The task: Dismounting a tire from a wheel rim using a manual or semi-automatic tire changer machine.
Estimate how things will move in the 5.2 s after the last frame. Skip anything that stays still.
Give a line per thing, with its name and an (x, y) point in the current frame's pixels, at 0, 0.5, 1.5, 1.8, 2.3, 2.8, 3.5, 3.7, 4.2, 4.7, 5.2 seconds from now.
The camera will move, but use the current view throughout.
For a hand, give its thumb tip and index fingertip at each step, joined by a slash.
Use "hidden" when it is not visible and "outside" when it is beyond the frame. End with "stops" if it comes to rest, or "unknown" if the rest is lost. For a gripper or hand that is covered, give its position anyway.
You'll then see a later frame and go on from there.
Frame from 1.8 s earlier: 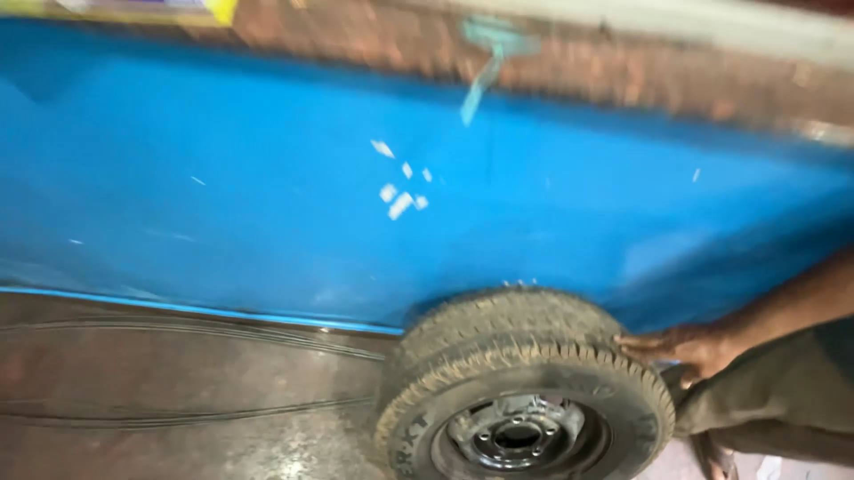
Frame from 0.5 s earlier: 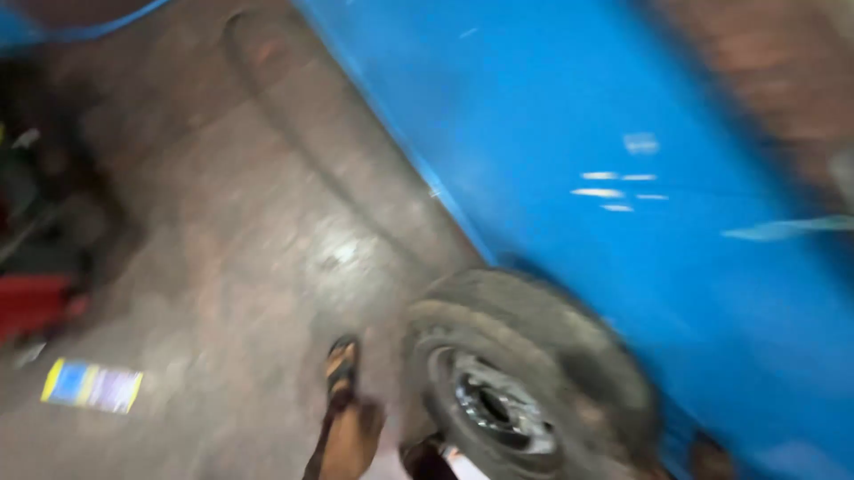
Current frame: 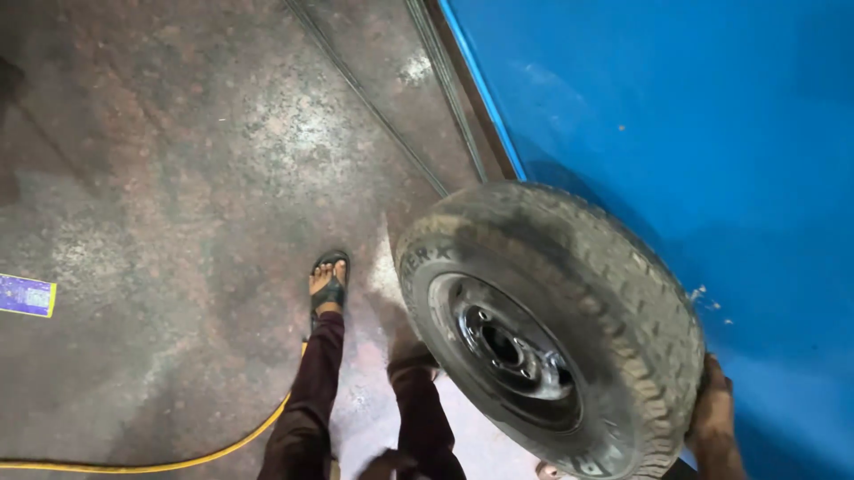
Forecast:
worn tire on black steel rim: (550, 333) (324, 364) (274, 237) (278, 231) (347, 198) (275, 208) (242, 210) (167, 181) (150, 190) (150, 178) (118, 178)
right hand: (711, 368)/(689, 353) (363, 401)/(381, 322) (354, 243)/(371, 204) (365, 262)/(382, 221) (432, 265)/(436, 276) (341, 212)/(363, 248) (371, 181)/(362, 186) (330, 25)/(363, 6) outside outside outside

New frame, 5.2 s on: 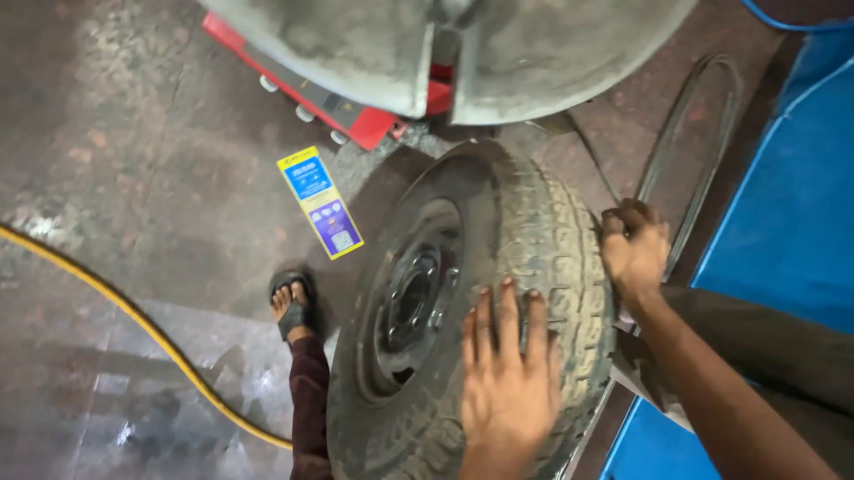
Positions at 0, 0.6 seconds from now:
worn tire on black steel rim: (474, 313) (523, 299)
black bead breaker arm with lever handle: (571, 120) (559, 102)
left hand: (559, 344)/(535, 293) (572, 328)/(541, 281)

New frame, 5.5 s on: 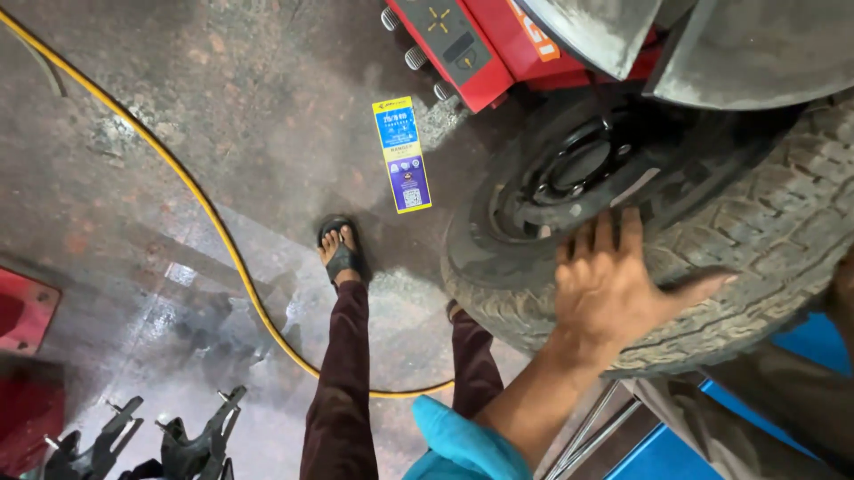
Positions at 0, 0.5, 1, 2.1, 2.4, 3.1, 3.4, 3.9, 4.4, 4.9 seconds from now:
worn tire on black steel rim: (654, 233) (651, 242) (746, 246) (789, 247) (801, 237) (827, 230) (850, 222) (852, 224) outside (847, 213)
left hand: (726, 282)/(627, 208) (711, 290)/(614, 224) (720, 295)/(630, 229) (837, 220)/(725, 189) (841, 221)/(731, 188) (831, 203)/(739, 170) (831, 207)/(763, 157) outside/(834, 108) outside/(849, 110) outside/(831, 108)

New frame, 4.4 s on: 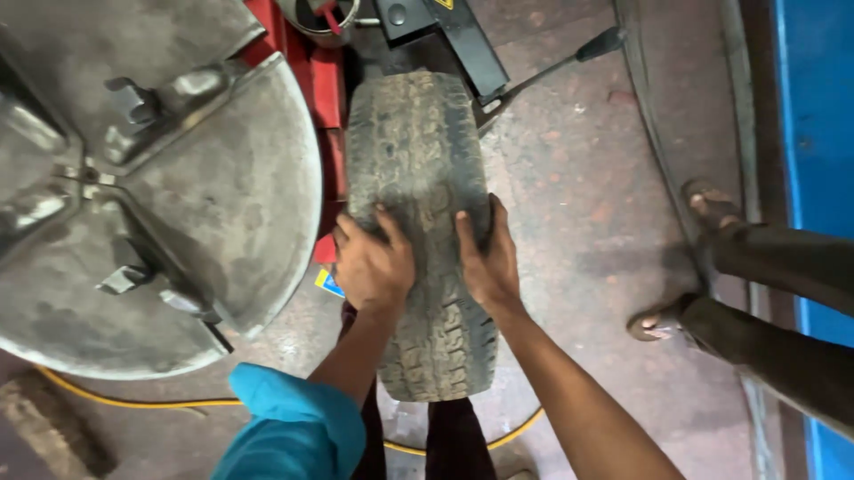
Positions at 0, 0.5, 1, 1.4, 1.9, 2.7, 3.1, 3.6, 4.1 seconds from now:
worn tire on black steel rim: (422, 233) (422, 235) (424, 238) (420, 243) (424, 242) (433, 241) (424, 253) stops
left hand: (383, 207)/(353, 221) (384, 209)/(351, 223) (385, 212)/(351, 226) (380, 214)/(351, 227) (378, 215)/(343, 222) (439, 218)/(410, 161) (448, 209)/(408, 150) stops
right hand: (464, 215)/(495, 193) (490, 209)/(494, 192) (481, 213)/(496, 196) (479, 217)/(492, 200) (475, 216)/(489, 202) (470, 219)/(488, 203) (470, 228)/(481, 209) stops

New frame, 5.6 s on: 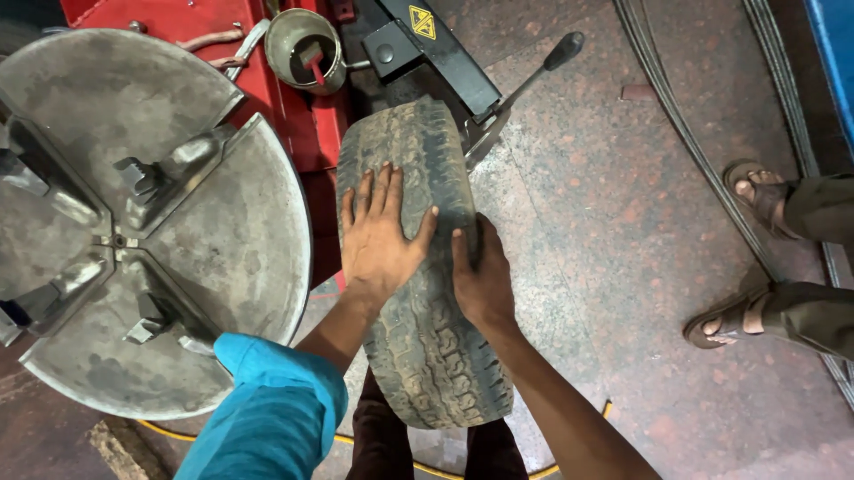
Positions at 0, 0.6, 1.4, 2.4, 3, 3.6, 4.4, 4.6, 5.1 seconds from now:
left hand: (433, 213)/(393, 166) (438, 215)/(405, 163) stops
right hand: (459, 231)/(475, 212) outside/(615, 3) outside/(543, 19) outside/(547, 14) outside/(545, 15) (571, 3)/(545, 27) (567, 17)/(538, 34) stops

